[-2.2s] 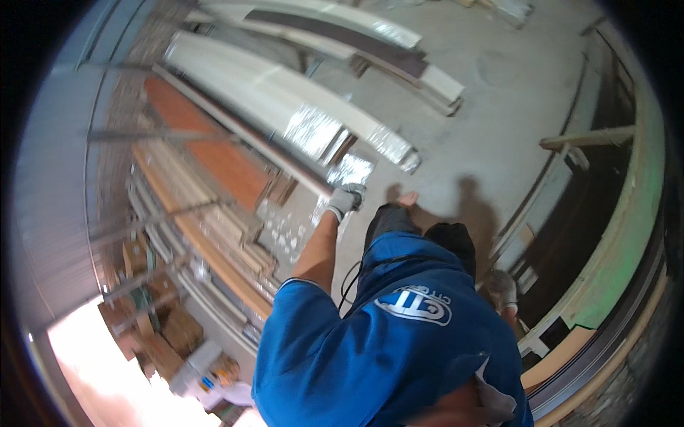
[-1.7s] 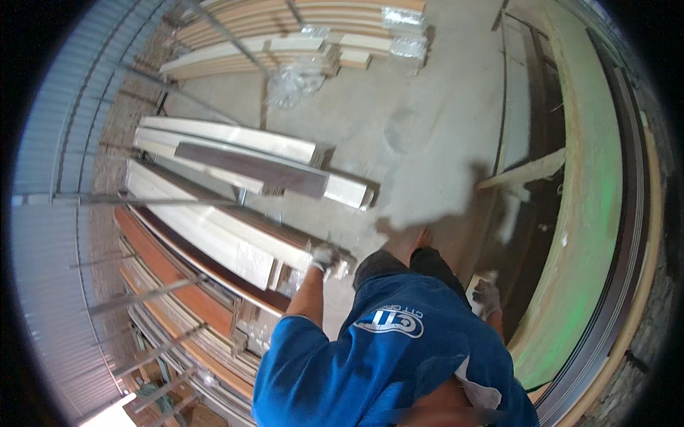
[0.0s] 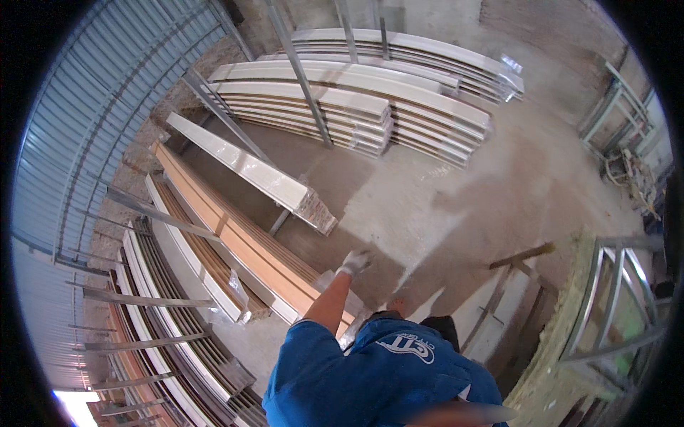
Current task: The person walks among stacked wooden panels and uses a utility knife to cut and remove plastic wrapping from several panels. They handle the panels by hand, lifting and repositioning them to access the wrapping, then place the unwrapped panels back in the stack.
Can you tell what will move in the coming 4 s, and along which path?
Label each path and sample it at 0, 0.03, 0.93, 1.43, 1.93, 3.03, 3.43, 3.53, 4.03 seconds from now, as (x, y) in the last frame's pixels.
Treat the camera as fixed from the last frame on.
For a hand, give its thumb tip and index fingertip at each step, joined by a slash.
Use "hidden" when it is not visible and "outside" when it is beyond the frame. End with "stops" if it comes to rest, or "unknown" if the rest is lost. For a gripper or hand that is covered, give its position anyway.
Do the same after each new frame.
left hand: (373, 256)/(373, 257) (380, 243)/(380, 242) (400, 208)/(400, 213) (353, 158)/(355, 163) (321, 170)/(321, 173) (247, 137)/(249, 138) (236, 106)/(237, 108) stops
right hand: (476, 348)/(475, 348) (478, 344)/(476, 344) (519, 182)/(519, 184) (471, 159)/(474, 163) (307, 22)/(311, 13) (296, 8)/(306, 6) (310, 6)/(321, 4) (309, 5)/(320, 3) (315, 4)/(321, 2)

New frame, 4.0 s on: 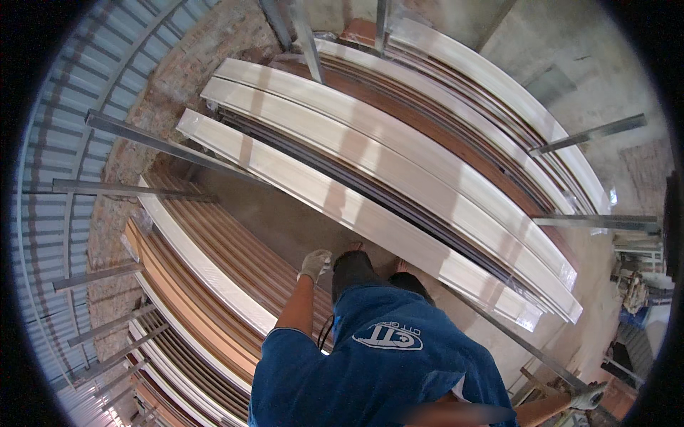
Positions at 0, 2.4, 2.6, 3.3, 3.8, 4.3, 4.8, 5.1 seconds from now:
left hand: (329, 253)/(330, 253) (327, 238)/(330, 233) (332, 228)/(332, 227) (389, 234)/(389, 232) (449, 277)/(443, 274) (477, 279)/(471, 277) (485, 297)/(480, 301) (472, 307)/(470, 303)

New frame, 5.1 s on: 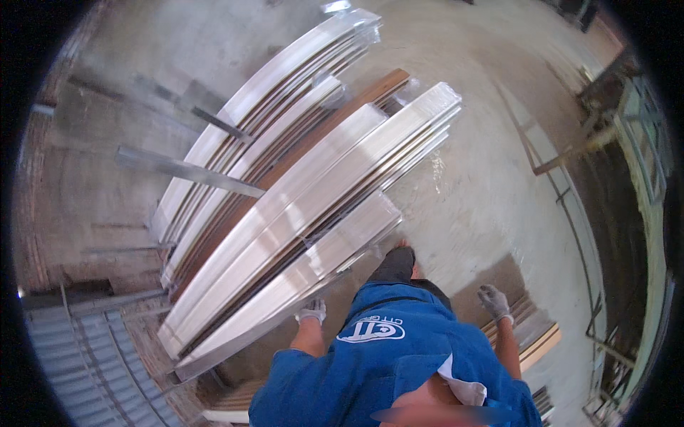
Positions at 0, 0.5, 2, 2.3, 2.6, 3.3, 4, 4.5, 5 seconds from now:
blue utility knife: hidden hidden hidden hidden (524, 25) outside outside (429, 14) (426, 14)
left hand: (295, 307)/(305, 298) (387, 171)/(392, 178) (437, 67)/(438, 74) (431, 41)/(430, 45) (458, 27)/(455, 34) outside outside/(382, 3) (360, 16)/(356, 17) (360, 15)/(354, 15)
right hand: (478, 294)/(483, 288) (508, 203)/(509, 206) (549, 120)/(550, 128) (553, 74)/(555, 79) (533, 26)/(535, 27) outside outside (428, 12)/(432, 14) (425, 13)/(428, 14)

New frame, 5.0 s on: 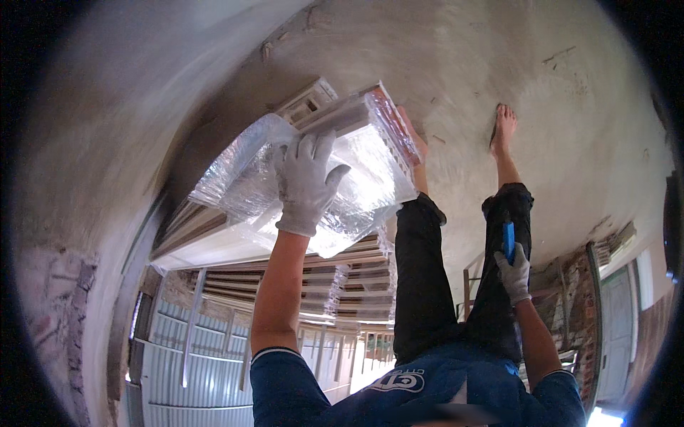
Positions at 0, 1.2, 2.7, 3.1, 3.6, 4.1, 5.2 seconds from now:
blue utility knife: (509, 239) (503, 255) (353, 227) (312, 255) (280, 255) (256, 244) (390, 211)
clear plastic wrap sheet: (251, 171) (283, 155) (346, 60) (424, 143) stops
left hand: (345, 165)/(326, 133) (357, 138)/(342, 115) (390, 197)/(374, 169) (289, 225)/(264, 233) (284, 230)/(277, 222) (280, 229)/(270, 220) (398, 254)/(389, 242)
right hand: (500, 253)/(506, 249) (495, 265)/(504, 257) (360, 251)/(366, 213) (321, 289)/(325, 241) (293, 272)/(293, 255) (267, 250)/(250, 240) (414, 240)/(403, 202)

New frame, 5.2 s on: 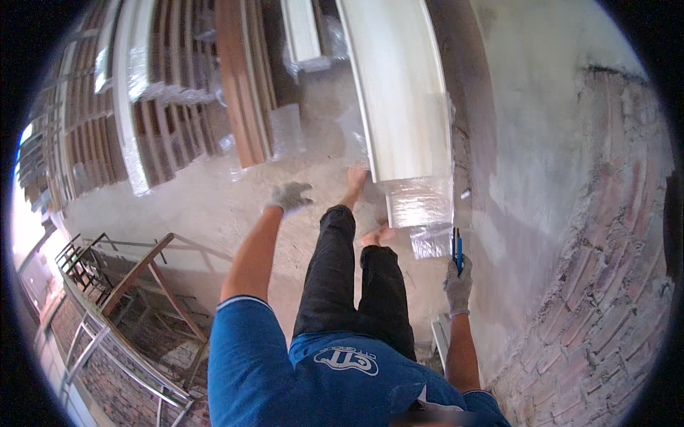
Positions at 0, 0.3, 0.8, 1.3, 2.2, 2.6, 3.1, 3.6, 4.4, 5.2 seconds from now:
blue utility knife: (457, 252) (462, 232) (446, 189) (481, 42) hidden hidden hidden hidden hidden hidden
left hand: (311, 206)/(307, 189) (299, 233)/(297, 224) (203, 132)/(209, 131) (206, 91)/(212, 93) unknown
right hand: (451, 264)/(459, 256) (455, 247)/(460, 238) (437, 204)/(441, 204) (475, 55)/(479, 55) unknown

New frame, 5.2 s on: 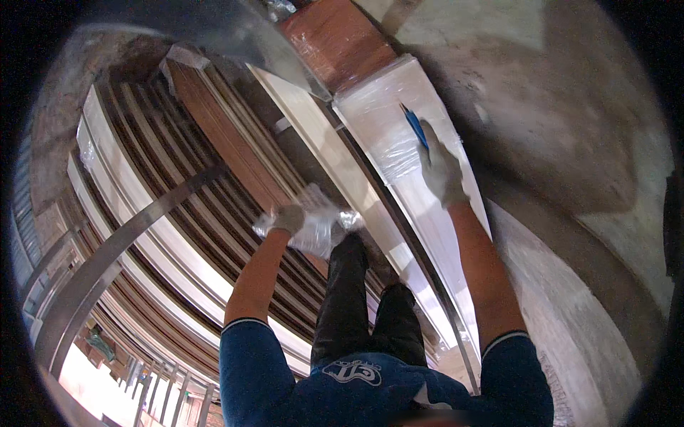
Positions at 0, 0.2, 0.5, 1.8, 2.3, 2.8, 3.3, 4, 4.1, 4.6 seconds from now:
blue utility knife: (415, 126) (388, 91) (422, 149) (439, 212) (440, 222) (454, 254) (445, 266) (456, 218) (458, 189) (460, 176)
wide white panel: (433, 203) (433, 203) (433, 203) (433, 203) (433, 203) (433, 203) (433, 203) (426, 208) (422, 208) (404, 202)
clear plastic wrap piece: (312, 222) (310, 185) (317, 168) stops
clear plastic wrap band: (390, 128) (390, 128) (390, 128) (390, 128) (383, 147) (356, 163) (354, 172) stops
left hand: (302, 211)/(304, 195) (322, 155)/(316, 130) (385, 115)/(373, 78) (353, 126)/(331, 115) (365, 125)/(369, 117) (331, 133)/(331, 130) (323, 148)/(327, 139) (328, 122)/(317, 124) (325, 121)/(315, 124) (288, 126)/(287, 134)
right hand: (420, 147)/(426, 121) (400, 117)/(398, 92) (432, 179)/(431, 153) (436, 230)/(440, 227) (437, 238)/(436, 239) (455, 267)/(451, 260) (444, 278)/(441, 271) (446, 229)/(457, 227) (450, 201)/(464, 196) (454, 182)/(470, 178)

